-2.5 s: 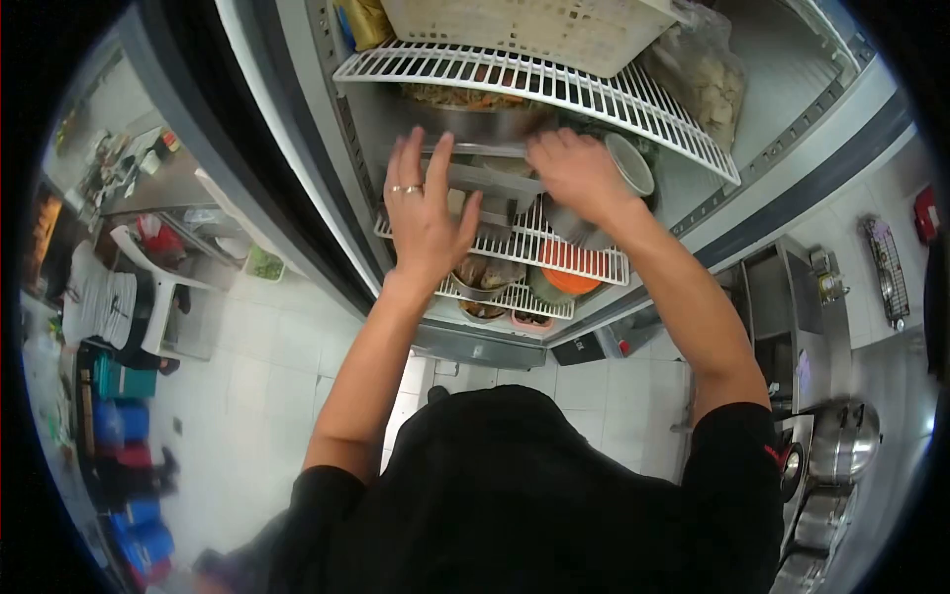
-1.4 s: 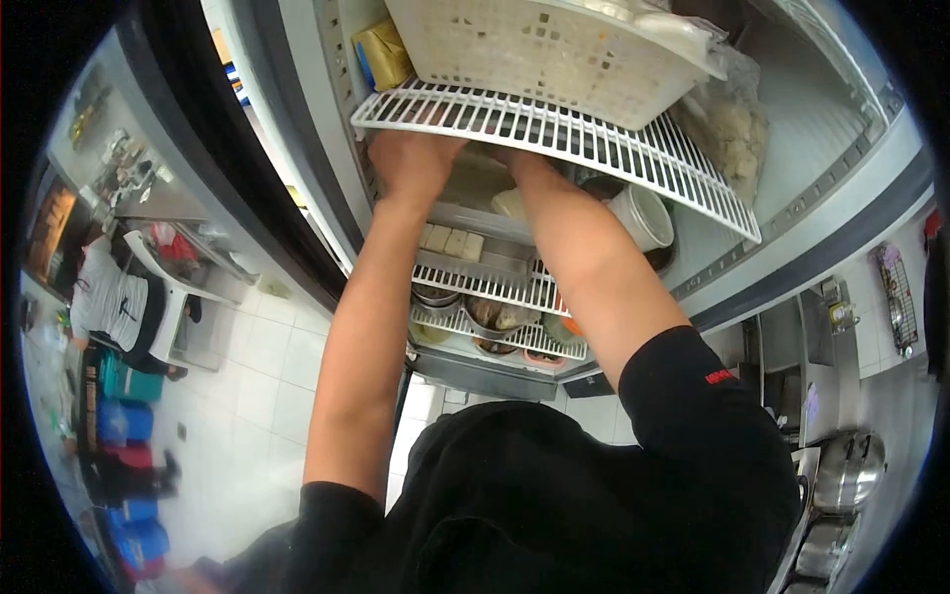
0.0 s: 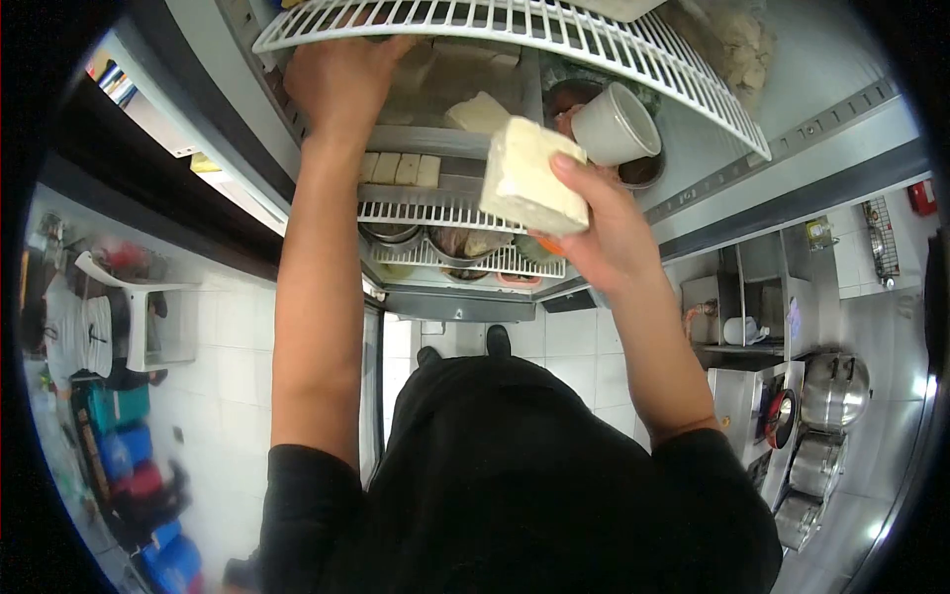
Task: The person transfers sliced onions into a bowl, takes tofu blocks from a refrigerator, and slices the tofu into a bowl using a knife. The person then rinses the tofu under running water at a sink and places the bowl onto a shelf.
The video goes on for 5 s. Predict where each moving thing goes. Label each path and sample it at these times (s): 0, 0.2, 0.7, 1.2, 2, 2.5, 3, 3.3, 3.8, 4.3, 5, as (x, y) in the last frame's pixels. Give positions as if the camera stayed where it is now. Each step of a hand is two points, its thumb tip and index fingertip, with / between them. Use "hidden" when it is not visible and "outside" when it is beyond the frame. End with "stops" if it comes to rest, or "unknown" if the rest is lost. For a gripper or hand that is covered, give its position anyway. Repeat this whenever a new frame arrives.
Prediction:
white tofu block: (534, 178) (543, 222) (532, 290) (462, 237) (486, 245) (486, 245) (486, 245) (486, 245) (486, 245) (488, 318) (492, 433)
white tofu block: hidden hidden hidden hidden hidden hidden hidden (478, 81) (614, 273) (652, 356) (555, 425)
translucent plastic container lid: (438, 22) (442, 26) hidden hidden (439, 26) (408, 39) (410, 40) (417, 33) (437, 104) stops
left hand: (412, 31)/(368, 11) (404, 22)/(368, 5) (415, 31)/(372, 8) (420, 29)/(370, 9) (413, 31)/(361, 11) (412, 21)/(372, 9) (408, 24)/(369, 12) (416, 30)/(373, 9) (436, 165)/(409, 145) (452, 197)/(443, 204) (510, 439)/(478, 406)
right hand: (560, 160)/(531, 155) (568, 207)/(540, 199) (542, 282)/(529, 275) (472, 217)/(477, 207) (441, 161)/(448, 152) (413, 17)/(419, 23) outside/(435, 9) (493, 40)/(477, 53) (646, 272)/(612, 265) (665, 357)/(649, 350) (576, 435)/(537, 396)

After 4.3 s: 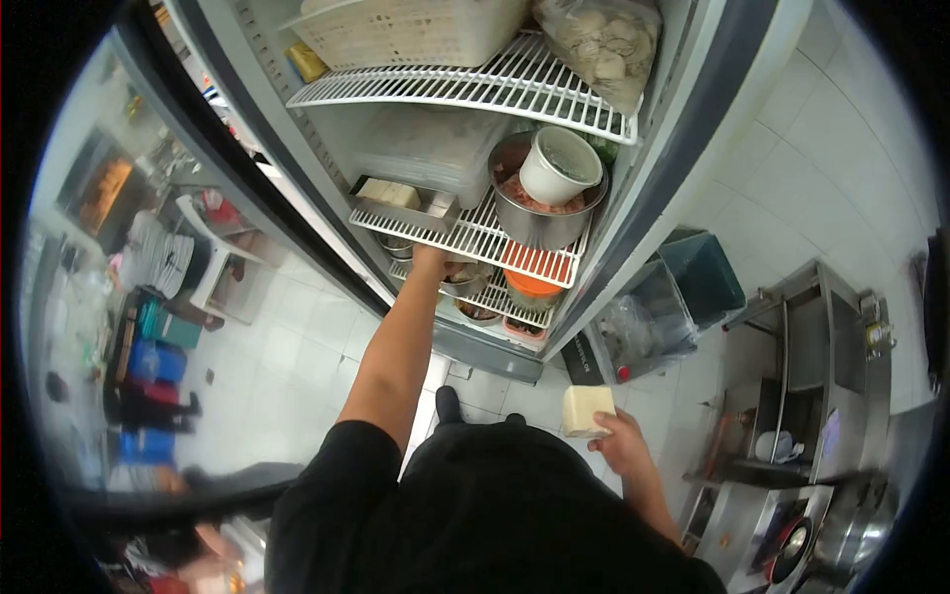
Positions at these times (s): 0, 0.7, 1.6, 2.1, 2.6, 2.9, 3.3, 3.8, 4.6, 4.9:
white tofu block: (431, 322) (393, 412) outside (365, 559) (317, 413) (259, 367) (182, 363) (129, 407) (122, 475) (125, 480)
white tofu block: (588, 410) (431, 416) outside (348, 546) (315, 393) (255, 347) (178, 347) (128, 396) (121, 473) (123, 477)
glass refrigerator door: (245, 312) (245, 312) (246, 255) (418, 209) (418, 209) (418, 209) hidden hidden hidden hidden
left hand: (447, 230)/(445, 237) (403, 423)/(398, 391) outside/(373, 583) (329, 560)/(338, 535) (236, 524)/(235, 537) (229, 558)/(230, 568) (225, 571)/(226, 576) (233, 470)/(241, 477) (192, 486)/(200, 488) (184, 511)/(192, 514)
right hand: (598, 414)/(589, 405) (440, 430)/(428, 386) (307, 518)/(304, 508) (338, 533)/(343, 526) (315, 383)/(310, 389) (249, 336)/(254, 349) (172, 337)/(179, 355) (123, 389)/(130, 403) (116, 471)/(125, 477) (119, 475)/(127, 481)

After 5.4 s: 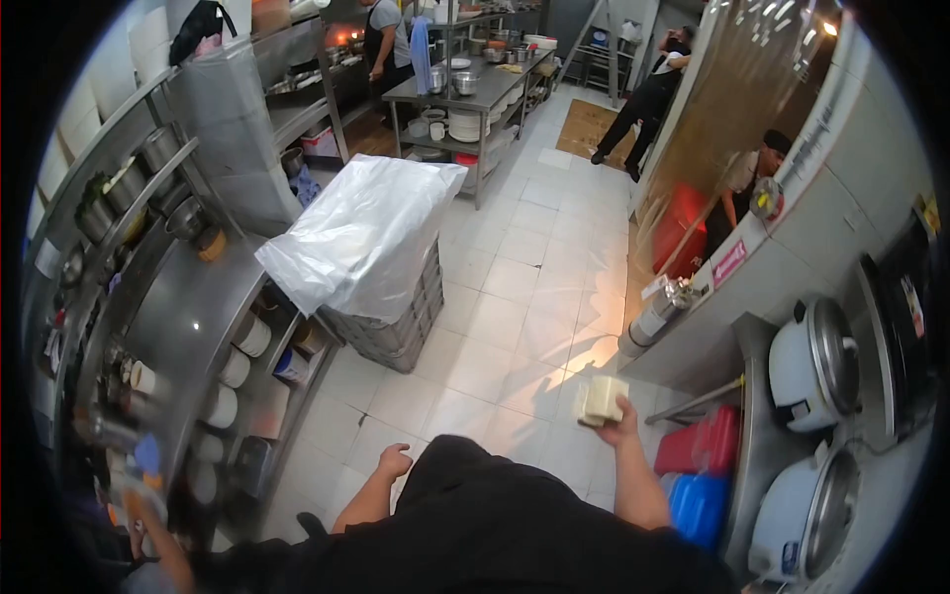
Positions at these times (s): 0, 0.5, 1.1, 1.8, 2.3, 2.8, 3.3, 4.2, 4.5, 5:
white tofu block: (588, 404) (625, 321) (617, 227) (606, 129) (601, 108) (574, 65) (558, 48) (544, 37) (539, 35) (535, 36)
white tofu block: (606, 396) (637, 321) (627, 237) (614, 134) (607, 112) (571, 66) (560, 50) (546, 34) stops
left hand: (407, 464)/(407, 452) (435, 388)/(433, 393) (504, 200)/(499, 201) (511, 150)/(505, 155) (565, 91)/(564, 94) (571, 57)/(573, 65) (555, 43)/(558, 47) (540, 33)/(541, 37) (535, 32)/(536, 35) (532, 33)/(531, 35)
right hand: (622, 397)/(597, 385) (642, 312)/(629, 316) (635, 225)/(626, 232) (616, 124)/(610, 132) (608, 103)/(604, 109) (572, 59)/(569, 66) (565, 44)/(562, 50) (548, 30)/(547, 33) (542, 32)/(542, 33) (552, 34)/(550, 33)

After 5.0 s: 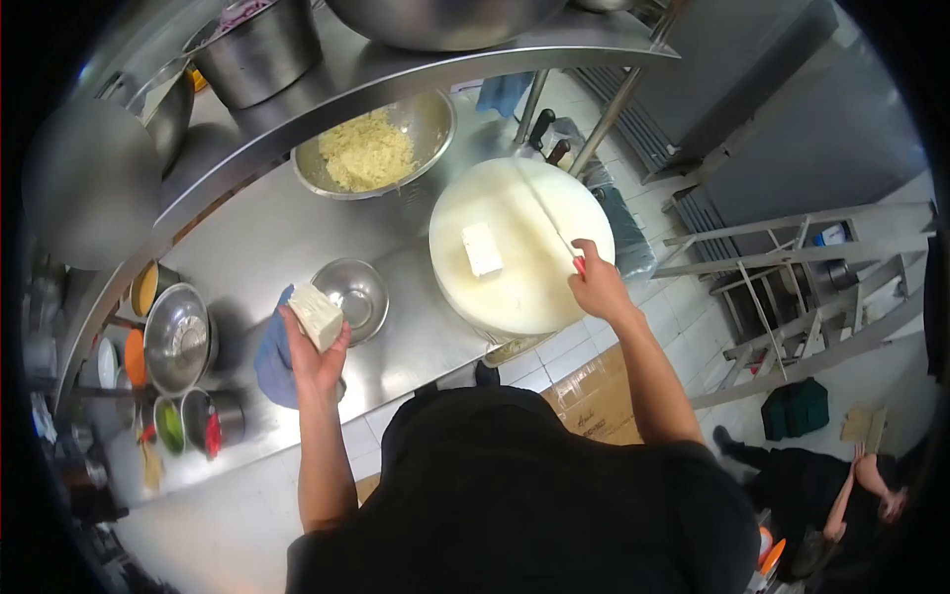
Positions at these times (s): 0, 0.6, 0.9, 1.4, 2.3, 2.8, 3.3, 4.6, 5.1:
white tofu block: (316, 316) (302, 288) (286, 303) (281, 306) (279, 323) (278, 312) (306, 273) (330, 303) (331, 303)
red-handled kitchen knife: (557, 227) (346, 292) (322, 302) (322, 315) (358, 330) (356, 325) (403, 364) (382, 329) (381, 327)
left hand: (280, 308)/(308, 294) (260, 295)/(298, 267) (246, 312)/(285, 283) (239, 323)/(274, 285) (236, 358)/(262, 274) (233, 338)/(264, 267) (294, 278)/(302, 272) (314, 297)/(326, 281) (321, 297)/(324, 276)
right hand: (574, 273)/(579, 249) (400, 355)/(396, 332) (374, 362)/(369, 339) (372, 373)/(368, 352) (391, 381)/(384, 358) (388, 373)/(386, 353) (436, 392)/(435, 394) (429, 380)/(429, 360) (439, 380)/(437, 366)

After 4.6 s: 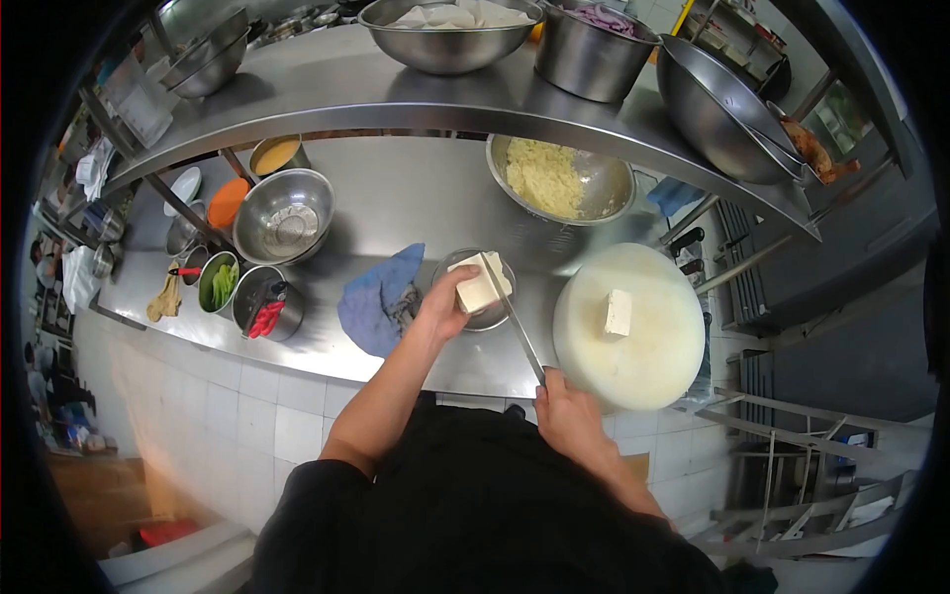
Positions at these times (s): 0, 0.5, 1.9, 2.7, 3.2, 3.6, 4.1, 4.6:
white tofu block: (479, 282) (483, 283) (472, 286) (480, 277) (461, 262) (461, 288) (463, 290) (471, 285)
red-handled kitchen knife: (518, 330) (517, 328) (493, 311) (498, 334) (531, 359) (516, 333) (504, 332) (503, 330)
left hand: (474, 268)/(484, 262) (482, 273)/(488, 257) (445, 259)/(476, 265) (446, 250)/(483, 255) (455, 237)/(471, 243) (446, 254)/(482, 270) (451, 260)/(483, 275) (448, 242)/(486, 270)
right hand: (542, 392)/(548, 377) (547, 397)/(550, 386) (519, 373)/(525, 355) (523, 381)/(525, 373) (559, 400)/(563, 392) (548, 386)/(549, 366) (535, 381)/(533, 359) (524, 369)/(530, 364)

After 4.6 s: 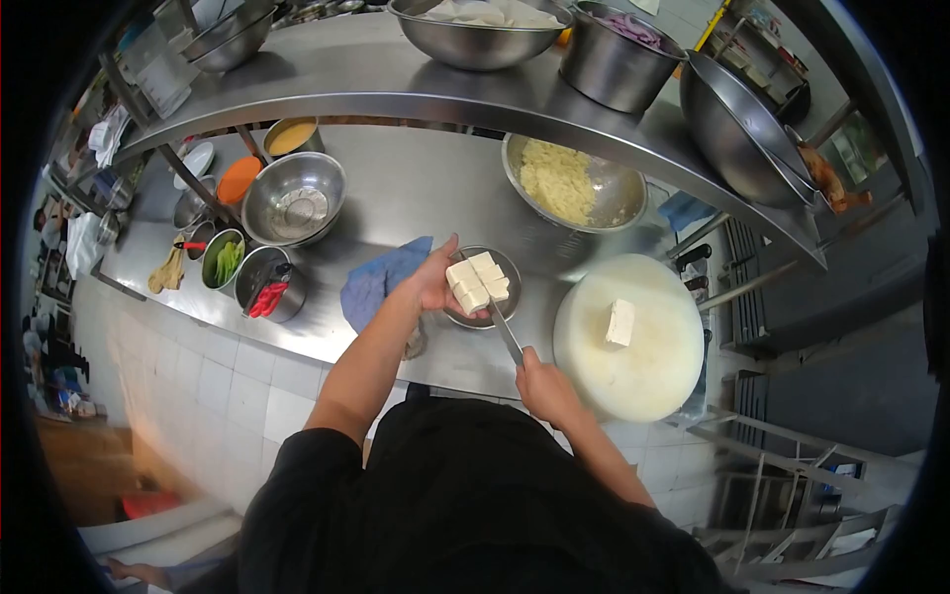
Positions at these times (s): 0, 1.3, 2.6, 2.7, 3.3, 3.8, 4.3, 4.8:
white tofu block: (620, 322) (614, 303) (454, 260) (458, 256) (469, 251) (468, 244) (474, 241) (497, 243)
red-handled kitchen knife: (505, 330) (665, 382) (500, 302) (498, 300) (494, 300) (489, 298) (496, 306) (516, 340)
left hand: (458, 237)/(493, 269) (639, 334)/(615, 300) (421, 236)/(457, 236) (422, 232)/(463, 233) (430, 225)/(478, 228) (420, 225)/(473, 212) (426, 221)/(477, 208) (483, 226)/(494, 230)
right hand: (523, 371)/(529, 366) (639, 416)/(641, 410) (510, 371)/(516, 354) (508, 373)/(515, 353) (507, 375)/(516, 350) (504, 370)/(511, 353) (503, 362)/(512, 355) (520, 354)/(517, 356)

